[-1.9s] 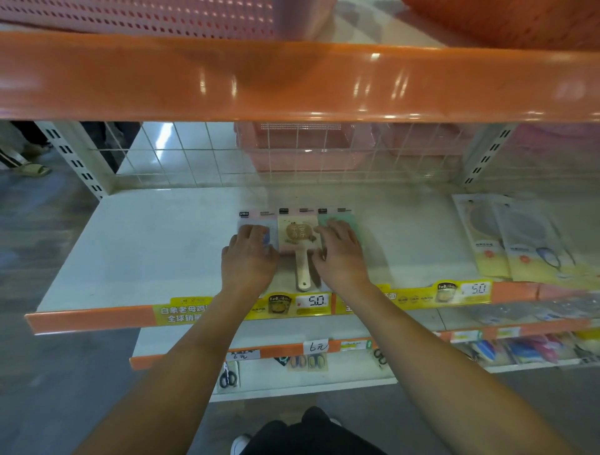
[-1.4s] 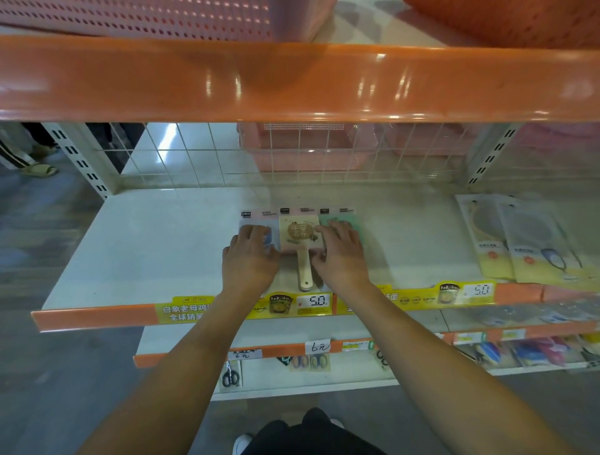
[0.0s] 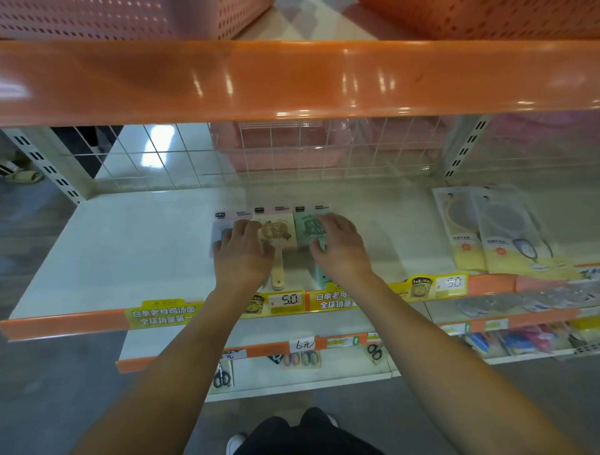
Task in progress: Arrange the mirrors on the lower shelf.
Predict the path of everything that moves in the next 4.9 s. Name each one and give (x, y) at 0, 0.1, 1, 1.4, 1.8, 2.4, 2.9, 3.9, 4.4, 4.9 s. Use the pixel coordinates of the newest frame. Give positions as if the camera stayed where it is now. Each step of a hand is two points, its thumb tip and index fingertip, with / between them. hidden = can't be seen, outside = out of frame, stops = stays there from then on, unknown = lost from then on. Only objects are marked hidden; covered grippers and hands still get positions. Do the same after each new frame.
left hand: (265, 243)/(258, 226) (261, 245)/(252, 229) (218, 262)/(214, 246) (218, 256)/(213, 241) (223, 254)/(217, 239) (242, 252)/(235, 236) (223, 253)/(217, 238) (237, 260)/(233, 241) (316, 256)/(310, 235) (432, 258)/(424, 240)
right hand: (314, 240)/(319, 216) (305, 244)/(311, 220) (270, 251)/(274, 237) (272, 251)/(276, 235) (272, 252)/(275, 235) (324, 244)/(326, 228) (283, 247)/(278, 228) (281, 258)/(285, 239) (340, 257)/(349, 235) (470, 265)/(474, 245)

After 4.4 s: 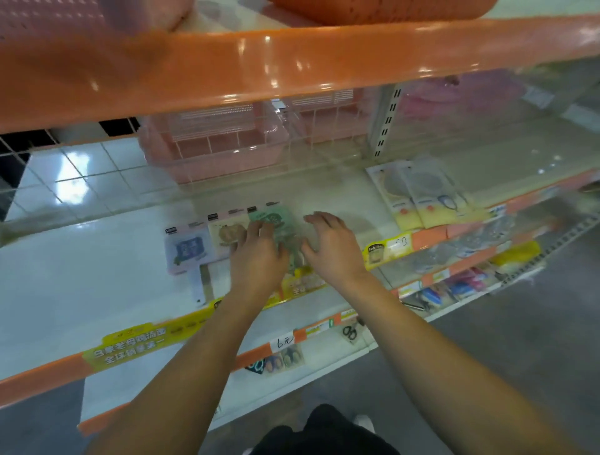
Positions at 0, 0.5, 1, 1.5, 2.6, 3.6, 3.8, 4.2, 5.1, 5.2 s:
packaged white round hand mirror: (434, 192) (434, 192) (434, 192) (431, 189) (346, 200) (320, 221) (320, 222) (320, 220) (328, 219) (328, 219)
left hand: (280, 245)/(271, 227) (381, 224)/(371, 210) (396, 203)/(388, 189) (389, 198)/(380, 187) (305, 209)/(295, 196) (289, 218)/(279, 206) (289, 217)/(278, 205) (305, 211)/(294, 199) (420, 195)/(410, 181) (423, 195)/(413, 181)
right hand: (303, 240)/(307, 219) (412, 223)/(411, 206) (419, 199)/(429, 184) (413, 195)/(420, 182) (334, 201)/(333, 191) (310, 225)/(308, 213) (310, 226)/(307, 213) (323, 214)/(323, 194) (429, 196)/(438, 181) (432, 192)/(441, 178)

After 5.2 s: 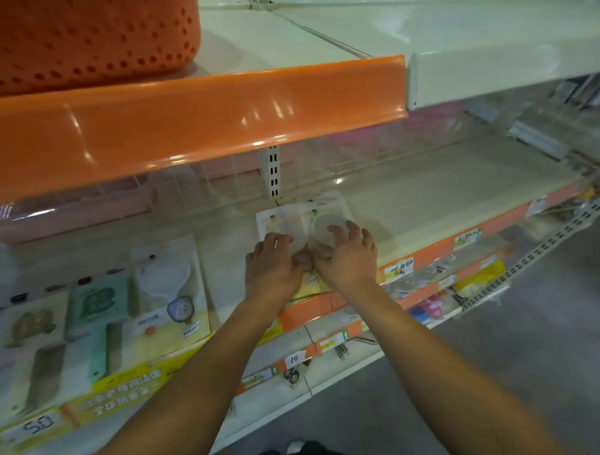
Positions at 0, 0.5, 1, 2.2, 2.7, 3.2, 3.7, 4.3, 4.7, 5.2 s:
packaged green round hand mirror: (337, 241) (335, 241) (333, 245) (173, 292) (170, 292) (168, 292) (158, 295) (165, 294) stops
packaged yellow round hand mirror: (289, 244) (289, 244) (289, 244) (289, 244) (289, 244) (289, 244) (289, 244) (289, 244) (295, 247) (302, 250)
left hand: (297, 257)/(290, 238) (295, 255)/(289, 237) (283, 260)/(277, 241) (95, 315)/(86, 294) (102, 315)/(95, 296) (102, 313)/(94, 295) (151, 303)/(145, 280) (243, 280)/(236, 260) (244, 278)/(234, 260) (251, 275)/(241, 258)
right hand: (314, 250)/(331, 229) (316, 253)/(328, 234) (321, 254)/(325, 238) (139, 300)/(160, 275) (143, 302)/(162, 275) (140, 306)/(157, 280) (171, 293)/(188, 259) (266, 271)/(283, 241) (270, 266)/(285, 237) (291, 256)/(295, 236)

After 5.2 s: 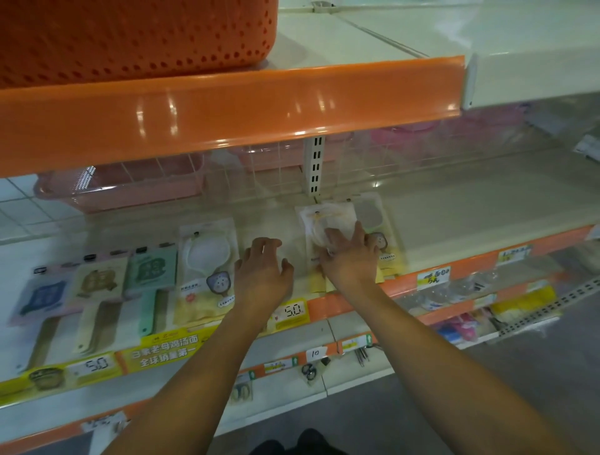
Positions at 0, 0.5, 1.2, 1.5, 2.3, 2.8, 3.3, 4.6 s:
packaged yellow round hand mirror: (336, 246) (289, 242) (267, 256) (266, 257) (266, 252) (266, 252) (266, 252) hidden
packaged yellow round hand mirror: hidden (340, 245) (340, 245) (340, 245) (332, 245) (334, 243) (327, 250) (270, 257)
left hand: (285, 263)/(278, 246) (242, 258)/(235, 239) (214, 262)/(208, 245) (216, 263)/(211, 246) (304, 252)/(300, 231) (306, 250)/(299, 233) (279, 264)/(271, 246) (227, 284)/(220, 263)
right hand: (325, 250)/(330, 232) (276, 245)/(280, 228) (251, 259)/(257, 239) (250, 265)/(253, 247) (328, 252)/(346, 228) (308, 248)/(339, 225) (314, 266)/(324, 243) (247, 268)/(255, 247)

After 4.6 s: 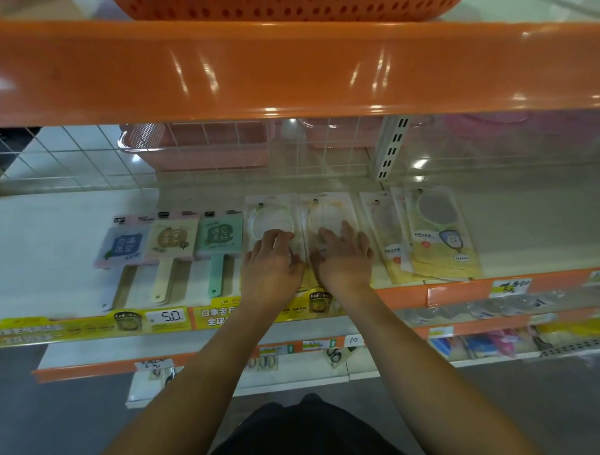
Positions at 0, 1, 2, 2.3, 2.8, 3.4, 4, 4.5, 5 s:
packaged green round hand mirror: (443, 231) (443, 231) (438, 232) (435, 231) (396, 229) (334, 241) stops
left hand: (296, 260)/(290, 238) (341, 252)/(335, 229) (391, 253)/(383, 232) (387, 246)/(379, 226) (365, 244)/(358, 225) (308, 251)/(297, 234) (304, 251)/(295, 233) stops
right hand: (314, 247)/(322, 227) (357, 257)/(372, 242) (420, 239)/(435, 221) (434, 235)/(441, 216) (397, 233)/(403, 213) (320, 255)/(335, 230) (320, 246)/(336, 224) (308, 243)/(327, 219) (320, 248)/(323, 224)

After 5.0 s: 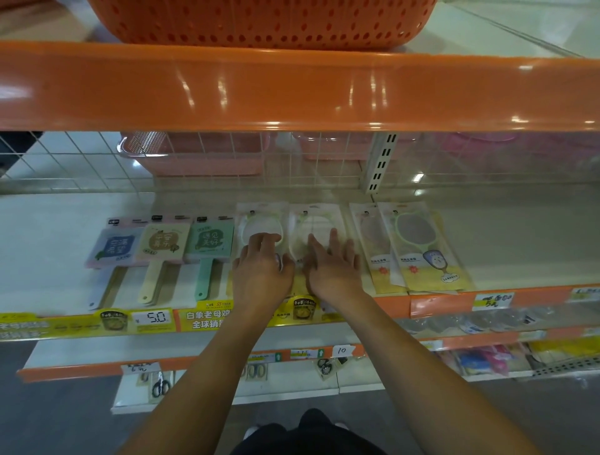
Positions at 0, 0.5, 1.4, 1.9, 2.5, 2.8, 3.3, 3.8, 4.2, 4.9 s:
packaged green round hand mirror: (426, 247) (426, 247) (426, 247) (426, 247) (426, 247) (428, 243) (430, 245) (437, 247) (394, 240) (269, 244)
left hand: (286, 259)/(279, 241) (289, 261)/(282, 245) (280, 259)/(274, 242) (286, 258)/(276, 240) (358, 250)/(352, 232) (370, 248)/(363, 230) (375, 252)/(368, 234) (377, 251)/(371, 233) (344, 249)/(336, 231) (222, 259)/(211, 242)
right hand: (306, 256)/(311, 232) (300, 261)/(316, 233) (296, 260)/(308, 231) (295, 257)/(308, 226) (386, 242)/(412, 220) (395, 245)/(416, 231) (408, 246)/(421, 240) (407, 251)/(421, 242) (370, 241)/(379, 232) (252, 244)/(270, 226)

